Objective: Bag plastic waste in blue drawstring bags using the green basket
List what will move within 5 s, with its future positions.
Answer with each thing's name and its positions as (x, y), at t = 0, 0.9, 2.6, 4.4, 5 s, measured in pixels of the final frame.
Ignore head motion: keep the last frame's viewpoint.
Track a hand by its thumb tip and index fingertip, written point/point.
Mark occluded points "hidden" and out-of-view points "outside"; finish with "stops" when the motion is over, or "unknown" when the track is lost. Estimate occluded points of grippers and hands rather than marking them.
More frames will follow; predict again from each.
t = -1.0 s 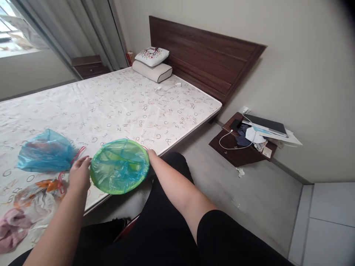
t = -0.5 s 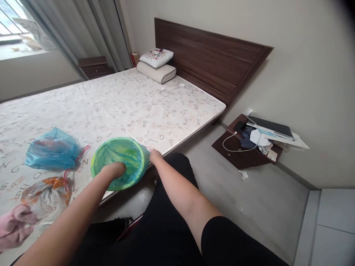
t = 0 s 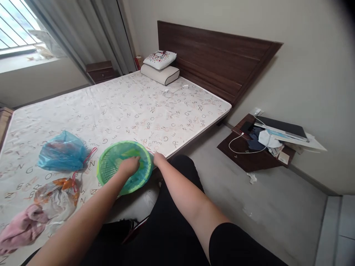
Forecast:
green plastic basket: (125, 168) (127, 158) (122, 162) (94, 198) (105, 185)
blue drawstring bag: (126, 167) (127, 155) (121, 161) (98, 194) (104, 183)
crumpled clear and orange plastic waste: (58, 198) (58, 198) (49, 205) (99, 202) (110, 181)
left hand: (137, 165)/(137, 163) (69, 227)/(71, 220) (77, 213)/(75, 205) (90, 219)/(93, 207) (125, 187)/(127, 183)
right hand: (152, 162)/(153, 159) (150, 146)/(149, 150) (135, 174)/(136, 165) (126, 203)/(114, 204) (132, 196)/(126, 194)

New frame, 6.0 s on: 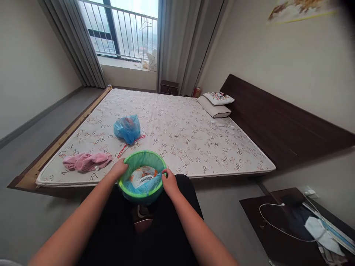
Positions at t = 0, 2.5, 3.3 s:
left hand: (127, 165)/(129, 162) (130, 164)/(127, 157) (138, 166)/(138, 153)
right hand: (163, 175)/(162, 174) (160, 161)/(161, 151) (157, 163)/(157, 150)

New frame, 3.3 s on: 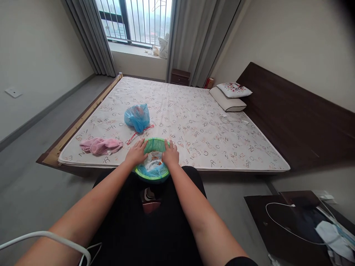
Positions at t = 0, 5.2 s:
green plastic basket: (153, 160) (143, 166)
blue drawstring bag: (153, 162) (146, 168)
crumpled clear and orange plastic waste: (154, 160) (149, 167)
left hand: (147, 153)/(147, 141) (135, 155)/(136, 153)
right hand: (165, 153)/(166, 140) (164, 160)/(164, 160)

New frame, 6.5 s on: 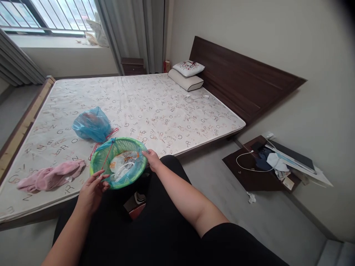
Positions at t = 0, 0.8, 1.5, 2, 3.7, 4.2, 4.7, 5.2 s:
green plastic basket: (119, 163) (123, 164) (103, 161) (82, 164) (85, 183) (86, 182) (103, 172) (81, 207)
blue drawstring bag: (121, 164) (128, 164) (111, 150) (105, 139) (114, 163) (114, 165) (116, 164) (117, 175)
crumpled clear and orange plastic waste: (124, 166) (125, 168) (115, 154) hidden (106, 170) (112, 165) (115, 168) (123, 172)
left hand: (105, 177)/(104, 171) (122, 164)/(123, 158) (90, 141)/(83, 134) (104, 129)/(102, 125) (95, 172)/(83, 170) (104, 174)/(99, 168) (109, 165)/(97, 155) (116, 159)/(118, 152)
right hand: (141, 151)/(145, 153) (126, 153)/(128, 146) (121, 127)/(122, 126) (96, 123)/(95, 115) (91, 162)/(101, 169) (105, 150)/(113, 160) (98, 152)/(101, 155) (104, 147)/(106, 149)

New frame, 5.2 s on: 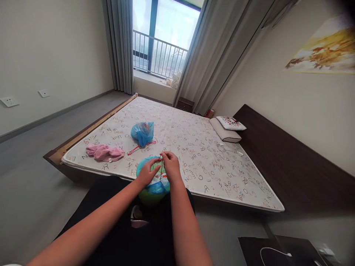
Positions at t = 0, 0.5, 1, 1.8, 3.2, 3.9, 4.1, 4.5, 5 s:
green plastic basket: (153, 183) (151, 191) stops
blue drawstring bag: (155, 177) (158, 174) (155, 171) (157, 170) (156, 195) (157, 198) (154, 201) (156, 200) (154, 196)
left hand: (160, 164)/(161, 160) (165, 170)/(167, 165) (159, 164)/(159, 166) (149, 164)/(151, 166) (154, 160)/(153, 165) (166, 180)/(168, 174) (170, 188)/(166, 192) (163, 177)/(161, 182) (156, 166)/(157, 169)
right hand: (162, 153)/(160, 155) (161, 154)/(159, 156) (169, 155)/(169, 155) (191, 154)/(196, 146) (169, 158)/(168, 152) (172, 154)/(174, 158) (168, 156)/(170, 159) (171, 156)/(171, 160) (164, 177)/(167, 180)

